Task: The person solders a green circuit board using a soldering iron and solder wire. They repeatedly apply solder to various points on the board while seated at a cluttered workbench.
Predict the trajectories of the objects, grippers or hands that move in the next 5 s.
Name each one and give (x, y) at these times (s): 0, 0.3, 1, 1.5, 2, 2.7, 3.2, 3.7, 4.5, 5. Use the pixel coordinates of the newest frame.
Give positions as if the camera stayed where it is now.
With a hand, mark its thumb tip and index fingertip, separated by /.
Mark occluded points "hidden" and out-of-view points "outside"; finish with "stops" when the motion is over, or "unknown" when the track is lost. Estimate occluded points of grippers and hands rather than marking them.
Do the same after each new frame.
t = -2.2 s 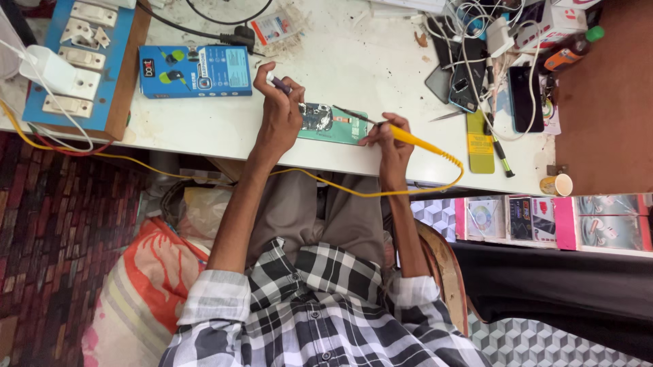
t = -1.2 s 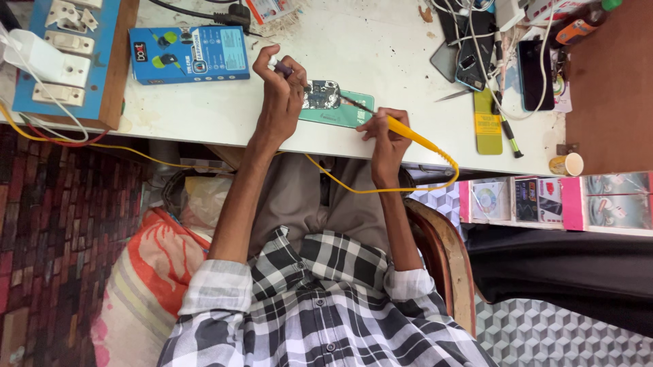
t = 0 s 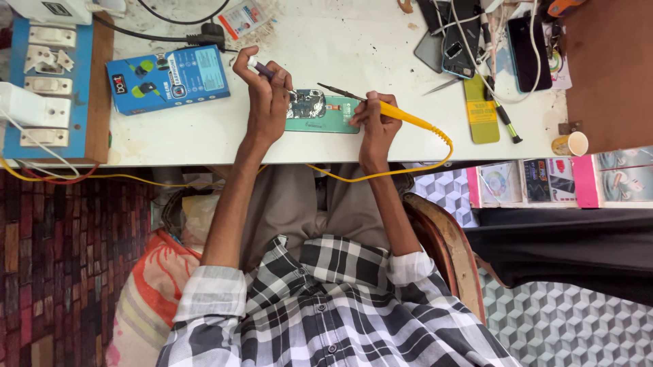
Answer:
right hand: (374, 96)/(367, 101) (369, 99)/(368, 104) (386, 101)/(379, 93) (374, 94)/(367, 99) (386, 97)/(377, 91) (376, 96)/(368, 103) (370, 97)/(363, 107) (371, 97)/(363, 107) (371, 96)/(365, 105) (374, 95)/(368, 103)

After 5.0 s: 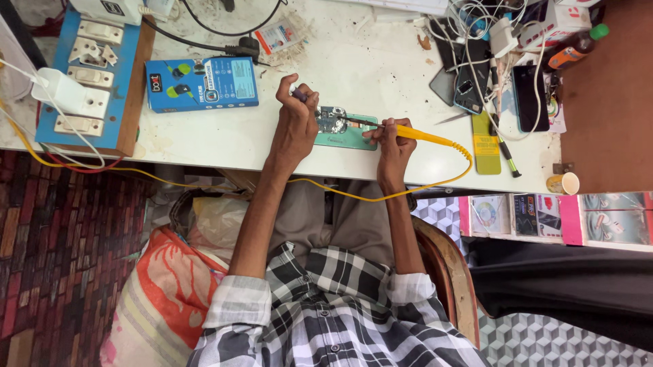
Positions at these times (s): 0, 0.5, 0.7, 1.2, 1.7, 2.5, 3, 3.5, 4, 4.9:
yellow soldering iron: (404, 131) (402, 131) (401, 133) (401, 132) (400, 133) (392, 132) (390, 133) (390, 133) (391, 134) (399, 137)
right hand: (392, 120)/(385, 127) (389, 120)/(382, 129) (387, 121)/(382, 130) (387, 121)/(382, 130) (386, 122)/(381, 131) (377, 123)/(372, 128) (376, 122)/(371, 128) (375, 124)/(370, 128) (377, 123)/(371, 131) (387, 125)/(380, 134)

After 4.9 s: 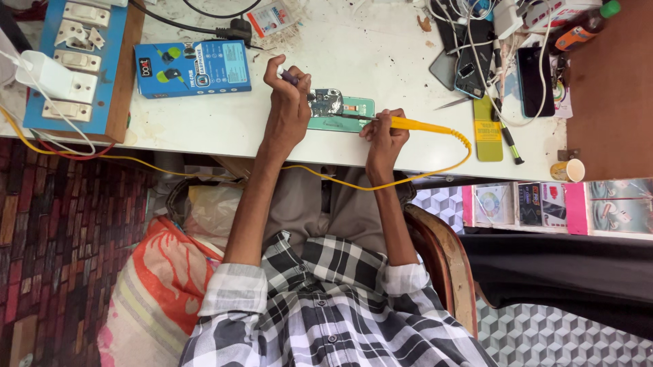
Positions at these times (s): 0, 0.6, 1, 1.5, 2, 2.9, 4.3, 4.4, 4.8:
yellow soldering iron: (399, 122) (392, 120) (395, 120) (396, 122) (396, 123) (391, 120) (386, 121) stops
right hand: (387, 110)/(380, 120) (376, 107)/(370, 115) (381, 107)/(375, 116) (383, 110)/(378, 121) (382, 110)/(378, 122) (378, 108)/(370, 113) (371, 107)/(367, 117) (370, 106)/(366, 118) (366, 106)/(361, 114)

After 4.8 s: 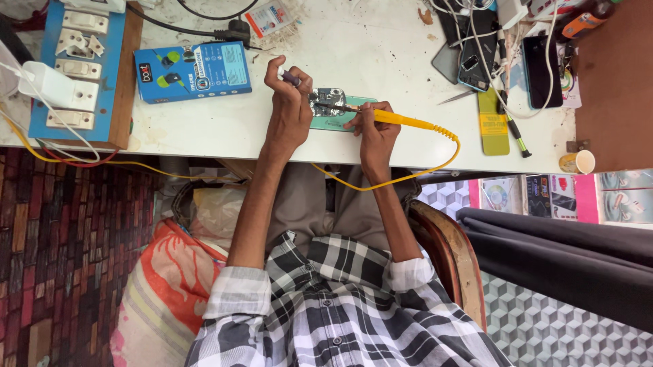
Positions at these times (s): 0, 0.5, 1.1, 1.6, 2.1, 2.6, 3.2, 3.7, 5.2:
yellow soldering iron: (384, 116) (382, 118) (385, 121) (388, 120) (389, 124) (390, 122) (388, 129) (387, 135) (413, 119)
purple solder wire tube with white cap: (290, 77) (290, 78) (286, 76) (279, 80) (286, 78) (290, 82) (293, 80) (294, 74) (271, 74)
left hand: (302, 82)/(287, 60) (304, 80)/(287, 59) (300, 79)/(285, 58) (296, 78)/(276, 60) (292, 87)/(284, 58) (300, 87)/(288, 65) (300, 88)/(292, 59) (307, 81)/(293, 51) (287, 73)/(272, 56)
right hand: (367, 103)/(362, 111) (366, 104)/(362, 115) (369, 107)/(366, 120) (373, 106)/(369, 117) (375, 107)/(371, 121) (378, 108)/(374, 119) (375, 115)/(372, 127) (375, 118)/(373, 128) (404, 105)/(402, 98)

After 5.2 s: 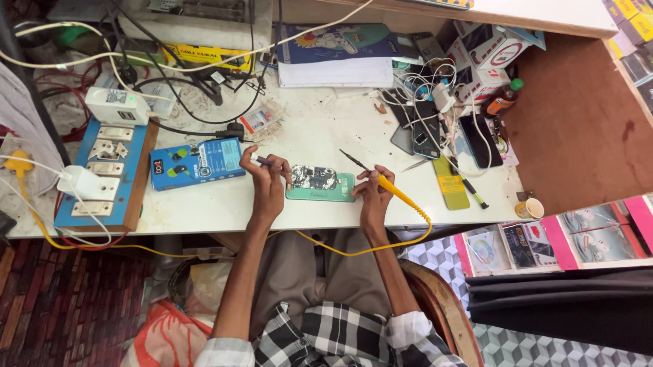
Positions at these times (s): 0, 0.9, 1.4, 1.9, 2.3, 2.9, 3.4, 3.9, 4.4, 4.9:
right hand: (376, 173)/(374, 168) (368, 175)/(368, 169) (373, 175)/(370, 170) (375, 174)/(369, 171) (376, 176)/(366, 182) (367, 173)/(359, 179) (364, 176)/(362, 169) (367, 179)/(362, 175) (368, 175)/(363, 178) (360, 177)/(356, 179)

